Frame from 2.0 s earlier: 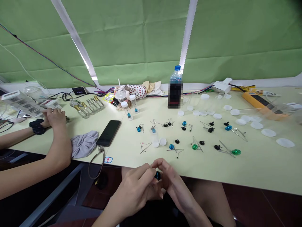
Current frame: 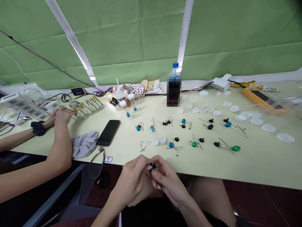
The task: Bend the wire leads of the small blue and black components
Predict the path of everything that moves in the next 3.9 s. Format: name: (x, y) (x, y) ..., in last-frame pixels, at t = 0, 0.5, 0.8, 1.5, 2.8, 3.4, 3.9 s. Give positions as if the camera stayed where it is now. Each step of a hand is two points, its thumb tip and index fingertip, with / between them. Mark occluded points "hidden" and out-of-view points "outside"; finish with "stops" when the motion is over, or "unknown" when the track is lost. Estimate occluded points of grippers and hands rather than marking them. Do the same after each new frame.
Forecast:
blue round component: (151, 165) (150, 164) (149, 162) (132, 150) (135, 148) stops
black round component: (153, 166) (153, 165) (153, 164) (157, 159) (144, 154) (147, 154) (149, 153)
left hand: (145, 167)/(150, 170) (145, 165)/(149, 169) (144, 163)/(150, 165) (137, 150)/(135, 152) (140, 144)/(140, 137) (157, 138)/(154, 126) (172, 146)/(172, 141)
right hand: (156, 166)/(152, 167) (158, 164)/(149, 162) (155, 165)/(151, 163) (155, 160)/(152, 159) (147, 154)/(142, 154) (193, 140)/(187, 140) (179, 138)/(179, 139)

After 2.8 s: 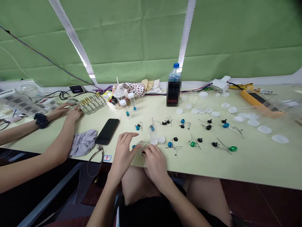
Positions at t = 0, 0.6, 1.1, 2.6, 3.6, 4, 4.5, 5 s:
blue round component: (170, 144) (170, 144) (172, 143) (186, 152) (180, 154) (181, 157) (179, 157) (177, 156)
black round component: (176, 139) (176, 139) (178, 138) (201, 157) (187, 156) (185, 159) stops
left hand: (140, 143)/(139, 136) (157, 138)/(154, 125) (171, 146)/(172, 141) (185, 151)/(184, 148) (184, 154)/(182, 150) (184, 154)/(184, 155) (182, 156)/(182, 154) (180, 157)/(180, 153)
right hand: (146, 153)/(141, 153) (192, 139)/(186, 140) (179, 137)/(178, 139) (199, 158)/(198, 154) (197, 163)/(189, 160) (194, 170)/(185, 166) (193, 166)/(186, 163) (193, 163)/(185, 160)

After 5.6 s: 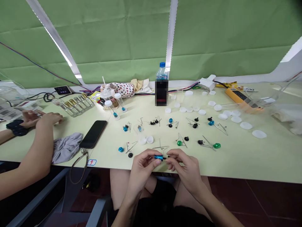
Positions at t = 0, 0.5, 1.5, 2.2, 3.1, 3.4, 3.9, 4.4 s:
right hand: (168, 158)/(167, 157) (165, 159)/(162, 152) (170, 162)/(165, 155) (171, 165)/(164, 155) (172, 163)/(164, 161) (171, 166)/(163, 167) (175, 162)/(163, 159) (171, 163)/(164, 164)

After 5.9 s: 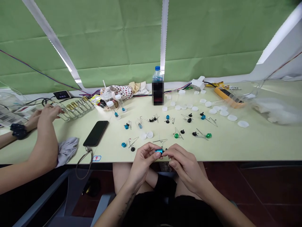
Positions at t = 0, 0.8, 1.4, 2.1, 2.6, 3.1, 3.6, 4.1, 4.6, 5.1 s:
blue round component: (159, 151) (158, 184) (158, 191) (156, 185) (159, 187) (158, 186) (160, 195) (158, 194) (157, 194) (159, 190)
black round component: (166, 151) (165, 187) (162, 200) (162, 187) (164, 195) (162, 191) (166, 199) (164, 198) (163, 195) (164, 201)
left hand: (162, 152)/(161, 150) (157, 187)/(158, 180) (159, 194)/(161, 187) (156, 188)/(157, 180) (160, 190)/(161, 184) (157, 189)/(158, 181) (160, 198)/(160, 190) (159, 197)/(160, 187) (157, 198)/(158, 188) (159, 193)/(160, 185)
right hand: (170, 160)/(162, 158) (186, 208)/(168, 192) (188, 226)/(162, 199) (179, 213)/(165, 194) (186, 215)/(163, 192) (183, 226)/(161, 202) (188, 211)/(165, 190) outside/(162, 205) (180, 215)/(164, 191) outside/(160, 199)

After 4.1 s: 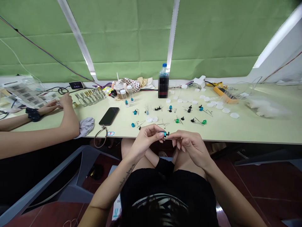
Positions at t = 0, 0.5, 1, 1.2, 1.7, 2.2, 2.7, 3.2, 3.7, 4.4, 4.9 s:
right hand: (183, 139)/(167, 139) (178, 137)/(168, 136) (181, 140)/(166, 137) (179, 140)/(166, 132) (173, 140)/(165, 137) (174, 141)/(165, 131) (174, 145)/(162, 136) (169, 139)/(165, 132) (168, 138)/(166, 133) (171, 138)/(167, 133) (166, 140)/(166, 138)

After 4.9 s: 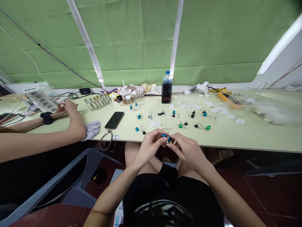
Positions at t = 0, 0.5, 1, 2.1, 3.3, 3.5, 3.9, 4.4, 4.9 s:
blue round component: (164, 136) (167, 137) (161, 134) (158, 132) stops
black round component: (169, 140) (170, 139) (162, 136) hidden hidden hidden hidden hidden hidden
thin metal wire pin: (166, 129) (166, 129) (166, 129) (165, 129) (172, 132) stops
left hand: (169, 139)/(170, 136) (169, 139)/(168, 135) (161, 135)/(164, 133) (158, 134)/(160, 129) (173, 141)/(170, 134) (173, 141)/(168, 132) (173, 140)/(168, 132) (173, 136)/(167, 128) (173, 137)/(169, 131)
right hand: (169, 144)/(169, 142) (172, 141)/(169, 141) (177, 130)/(175, 128) (170, 127)/(169, 129) (177, 133)/(176, 136) stops

